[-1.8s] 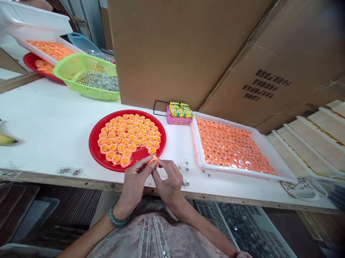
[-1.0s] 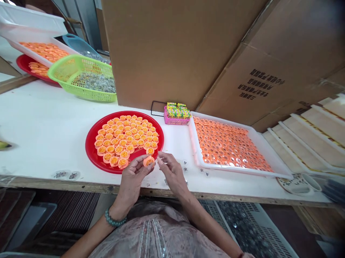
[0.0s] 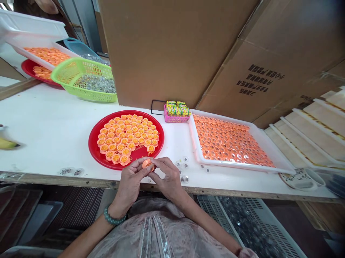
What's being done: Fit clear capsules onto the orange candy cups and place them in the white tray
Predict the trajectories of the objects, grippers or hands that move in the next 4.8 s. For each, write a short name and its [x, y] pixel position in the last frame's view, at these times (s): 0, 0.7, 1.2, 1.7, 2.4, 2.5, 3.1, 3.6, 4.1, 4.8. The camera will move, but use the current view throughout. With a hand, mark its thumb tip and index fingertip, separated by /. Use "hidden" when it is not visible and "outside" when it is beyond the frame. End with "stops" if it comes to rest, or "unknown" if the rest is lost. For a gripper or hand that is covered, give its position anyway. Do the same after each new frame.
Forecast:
orange candy cup with clear cap: [147, 165] [163, 164] hidden hidden hidden hidden hidden hidden hidden hidden
orange candy cup: [151, 149] [151, 149] [151, 149] [151, 149] [151, 148] [151, 149] [139, 149] [140, 148] [144, 155] [145, 158]
left hand: [153, 165]/[152, 159] [165, 170]/[153, 153] unknown
right hand: [152, 172]/[151, 159] [162, 164]/[163, 162] unknown

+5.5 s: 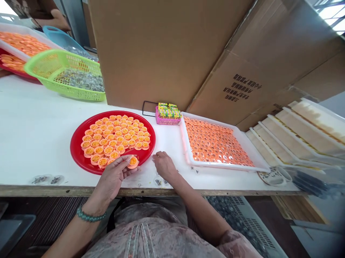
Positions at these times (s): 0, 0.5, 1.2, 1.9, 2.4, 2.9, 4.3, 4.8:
orange candy cup: [133, 163] [135, 164] [137, 162] [136, 162] [137, 162] [139, 163] [198, 123] hidden
clear plastic capsule: [153, 158] [156, 157] [145, 161] [140, 161] [139, 162] [140, 163] [197, 123] hidden
left hand: [133, 158]/[133, 156] [133, 158]/[135, 157] [134, 161]/[136, 155] [140, 164]/[138, 157] [141, 163]/[138, 158] [141, 163]/[140, 157] unknown
right hand: [156, 161]/[155, 162] [158, 158]/[156, 154] [147, 163]/[149, 158] [143, 166]/[144, 162] [144, 169]/[140, 158] [143, 168]/[139, 159] [198, 117]/[200, 117] [169, 123]/[167, 123]

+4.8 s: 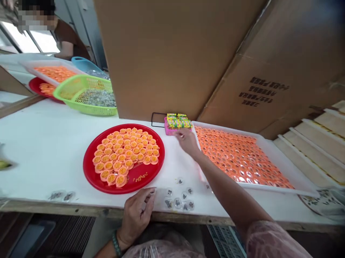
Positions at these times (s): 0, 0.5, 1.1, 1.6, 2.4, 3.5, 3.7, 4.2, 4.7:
orange candy cup: [147, 160] [146, 164] [144, 163] [140, 172] [139, 178] [145, 185] [147, 187] stops
clear plastic capsule: hidden hidden hidden hidden [172, 178] [156, 181] [148, 185] stops
left hand: [152, 198]/[156, 189] [138, 194]/[142, 189] [120, 175]/[122, 169] [136, 169]/[139, 165] [138, 174]/[137, 173] [149, 185]/[151, 179] [153, 190]/[156, 181] [154, 188]/[158, 181] [156, 189]/[159, 181]
right hand: [177, 136]/[176, 135] [146, 168]/[146, 163] [146, 167]/[144, 168] [151, 172]/[149, 163] [175, 177]/[171, 175] [156, 184]/[156, 182] [153, 187]/[151, 188] [153, 195]/[152, 181] [155, 193]/[149, 183]

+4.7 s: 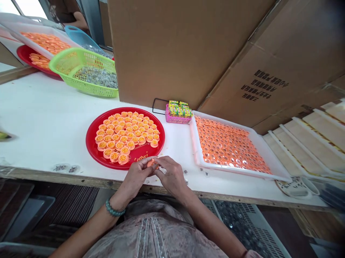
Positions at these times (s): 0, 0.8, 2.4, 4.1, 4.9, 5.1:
orange candy cup: [154, 143] [154, 143] [154, 143] [136, 148] [142, 151] [144, 152]
left hand: [159, 164]/[160, 159] [159, 165]/[151, 154] [155, 172]/[162, 171] unknown
right hand: [156, 169]/[151, 160] [158, 165]/[156, 155] [205, 116]/[204, 117] [143, 160]/[142, 159] [178, 174]/[179, 174] [181, 175]/[178, 177]

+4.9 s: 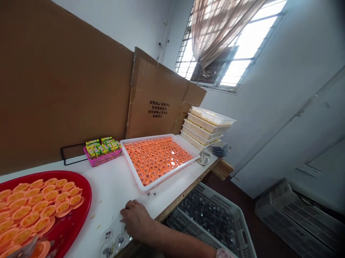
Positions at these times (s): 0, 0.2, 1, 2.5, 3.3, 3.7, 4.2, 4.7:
orange candy cup: [40, 247] [44, 247] outside outside outside outside outside outside
clear plastic capsule: hidden hidden hidden [119, 214] [82, 229] [50, 241] outside [44, 254]
right hand: [125, 223]/[126, 221] [127, 222]/[125, 227] [122, 214]/[120, 211] [124, 213]/[118, 211] [82, 228]/[82, 228] [43, 246]/[51, 243] outside/[37, 249] [40, 256]/[56, 243]

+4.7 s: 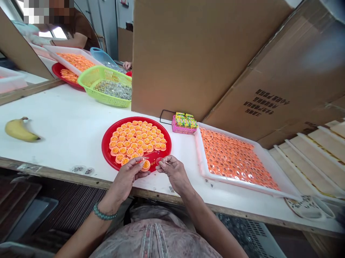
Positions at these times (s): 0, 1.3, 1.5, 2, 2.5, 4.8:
orange candy cup: [145, 165] [146, 165] [147, 165] [147, 164] [149, 165] [141, 178]
clear plastic capsule: [161, 163] [153, 164] [151, 165] [159, 161] [151, 163] [142, 178]
left hand: [145, 162]/[144, 159] [150, 162]/[147, 159] [151, 162]/[148, 159] [145, 161]/[148, 156] [149, 164]/[150, 158] [145, 182]/[143, 179]
right hand: [161, 163]/[164, 163] [152, 165]/[153, 163] [152, 165]/[151, 164] [158, 161]/[158, 160] [153, 162]/[153, 161] [143, 182]/[143, 178]

